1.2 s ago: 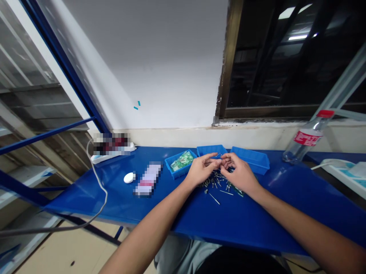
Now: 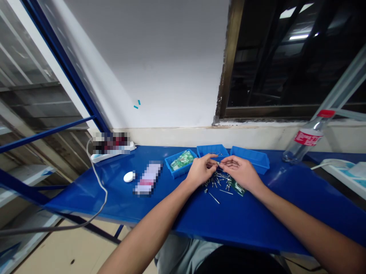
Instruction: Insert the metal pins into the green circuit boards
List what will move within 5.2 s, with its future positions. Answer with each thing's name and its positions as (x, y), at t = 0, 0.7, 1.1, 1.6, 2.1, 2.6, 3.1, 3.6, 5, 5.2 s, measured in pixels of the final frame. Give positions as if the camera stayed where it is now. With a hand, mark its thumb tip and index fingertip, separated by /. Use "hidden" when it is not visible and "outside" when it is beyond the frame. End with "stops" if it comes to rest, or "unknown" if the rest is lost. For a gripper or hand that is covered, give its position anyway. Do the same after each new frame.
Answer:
left hand: (217, 167)/(220, 158) (218, 165)/(219, 154) (221, 165)/(221, 165) (217, 167)/(220, 161) (218, 167)/(221, 158) (222, 177)/(223, 171) (216, 174)/(222, 173) (216, 171)/(223, 169) (212, 161)/(216, 157) (213, 161)/(216, 157)
right hand: (220, 165)/(222, 163) (222, 166)/(221, 161) (222, 166)/(219, 164) (221, 166)/(221, 162) (226, 163)/(222, 161) (234, 158)/(232, 159) (230, 160)/(228, 159) (226, 165)/(224, 166) (216, 177)/(213, 178) (215, 177)/(212, 177)

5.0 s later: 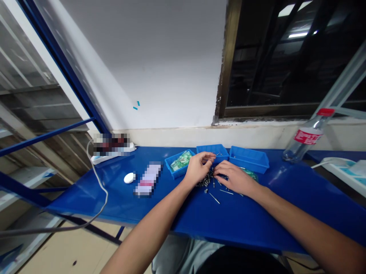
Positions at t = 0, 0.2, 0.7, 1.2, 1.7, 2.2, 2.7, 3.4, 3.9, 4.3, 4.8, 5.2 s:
left hand: (212, 161)/(216, 157) (212, 161)/(216, 157) (215, 163)/(218, 158) (222, 171)/(224, 166) (218, 165)/(222, 162) (223, 165)/(223, 167) (217, 170)/(220, 164) (222, 166)/(222, 167) (218, 167)/(220, 161) (219, 167)/(218, 158) (228, 184)/(231, 178) (219, 179)/(224, 179)
right hand: (216, 177)/(213, 178) (215, 177)/(211, 177) (220, 170)/(216, 170) (223, 164)/(221, 163) (223, 165)/(222, 164) (224, 166)/(220, 165) (221, 167)/(220, 165) (224, 168)/(220, 167) (222, 166)/(221, 162) (225, 165)/(221, 156) (235, 157)/(232, 155) (232, 159)/(232, 158)

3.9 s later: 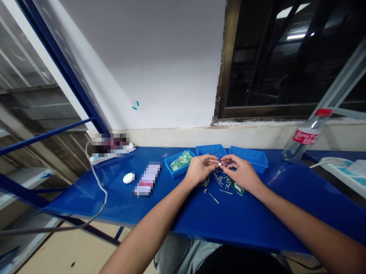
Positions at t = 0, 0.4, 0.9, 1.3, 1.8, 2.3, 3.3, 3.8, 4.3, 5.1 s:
left hand: (218, 167)/(219, 161) (219, 166)/(218, 158) (228, 183)/(230, 178) (219, 179)/(224, 179) (217, 166)/(218, 164) (223, 166)/(220, 157) (220, 167)/(221, 157) (223, 164)/(223, 161) (223, 165)/(225, 161) (210, 159)/(214, 153)
right hand: (222, 166)/(221, 162) (224, 165)/(221, 156) (234, 157)/(231, 155) (231, 159)/(231, 158) (225, 165)/(222, 163) (227, 167)/(221, 159) (225, 162)/(224, 167) (221, 165)/(220, 166) (222, 164)/(221, 163) (217, 169)/(216, 170)

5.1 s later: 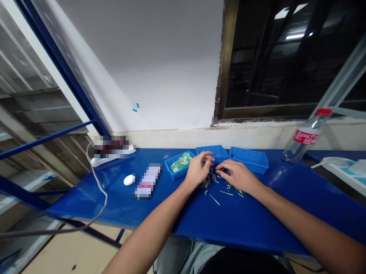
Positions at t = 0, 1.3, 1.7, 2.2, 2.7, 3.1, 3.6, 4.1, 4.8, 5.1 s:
small metal pin: (212, 161) (218, 165) (219, 166) (219, 163) (218, 162) (218, 162) (220, 166) (218, 164) (221, 162) (216, 162)
left hand: (210, 161)/(214, 154) (219, 165)/(220, 163) (221, 170)/(216, 165) (221, 165)/(217, 154) (219, 164)/(219, 157) (218, 163)/(213, 150) (220, 170)/(222, 156) (217, 166)/(218, 154) (221, 164)/(222, 163) (221, 163)/(216, 164)
right hand: (218, 171)/(217, 171) (222, 167)/(220, 167) (221, 165)/(220, 166) (220, 167)/(219, 167) (223, 164)/(220, 164) (222, 165)/(220, 164) (223, 163)/(222, 165) (222, 166)/(219, 165) (221, 166)/(218, 168) (219, 169)/(217, 168)

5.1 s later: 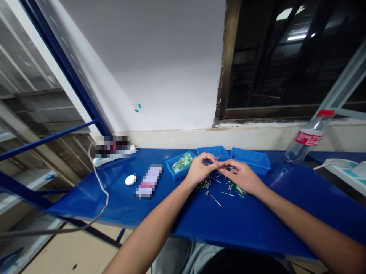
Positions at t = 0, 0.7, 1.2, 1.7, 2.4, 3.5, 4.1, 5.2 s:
small metal pin: (217, 162) (222, 162) (212, 156) (212, 158) (218, 165) (216, 162) (224, 163) (223, 166)
left hand: (223, 164)/(217, 165) (224, 166)/(226, 160) (212, 155)/(214, 151) (212, 156)/(214, 152) (219, 161)/(219, 158) (216, 161)/(216, 159) (224, 166)/(223, 159) (223, 166)/(221, 152)
right hand: (220, 170)/(219, 169) (225, 164)/(223, 164) (222, 165)/(221, 166) (221, 173)/(217, 173) (224, 169)/(222, 168) (225, 167)/(222, 166) (228, 170)/(224, 162) (227, 166)/(225, 171)

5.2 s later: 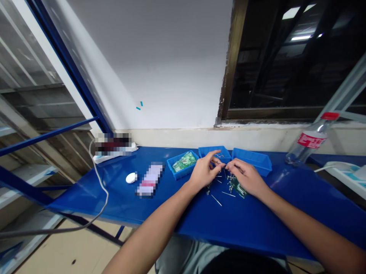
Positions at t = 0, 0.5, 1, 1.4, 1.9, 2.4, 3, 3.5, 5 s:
small metal pin: (224, 166) (222, 163) (224, 163) (224, 164) (223, 165) (224, 166) (219, 165) (222, 166) (216, 161)
left hand: (225, 166)/(223, 152) (224, 163)/(224, 162) (221, 161)/(225, 161) (224, 169)/(219, 163) (223, 167)/(218, 163) (224, 168)/(219, 161) (224, 169)/(224, 161) (223, 169)/(223, 156) (218, 159)/(219, 160)
right hand: (229, 166)/(226, 171) (225, 168)/(223, 170) (230, 164)/(227, 166) (228, 166)/(225, 162) (226, 167)/(225, 167) (225, 169)/(224, 169) (226, 167)/(225, 168) (226, 169)/(223, 169) (221, 177)/(215, 178)

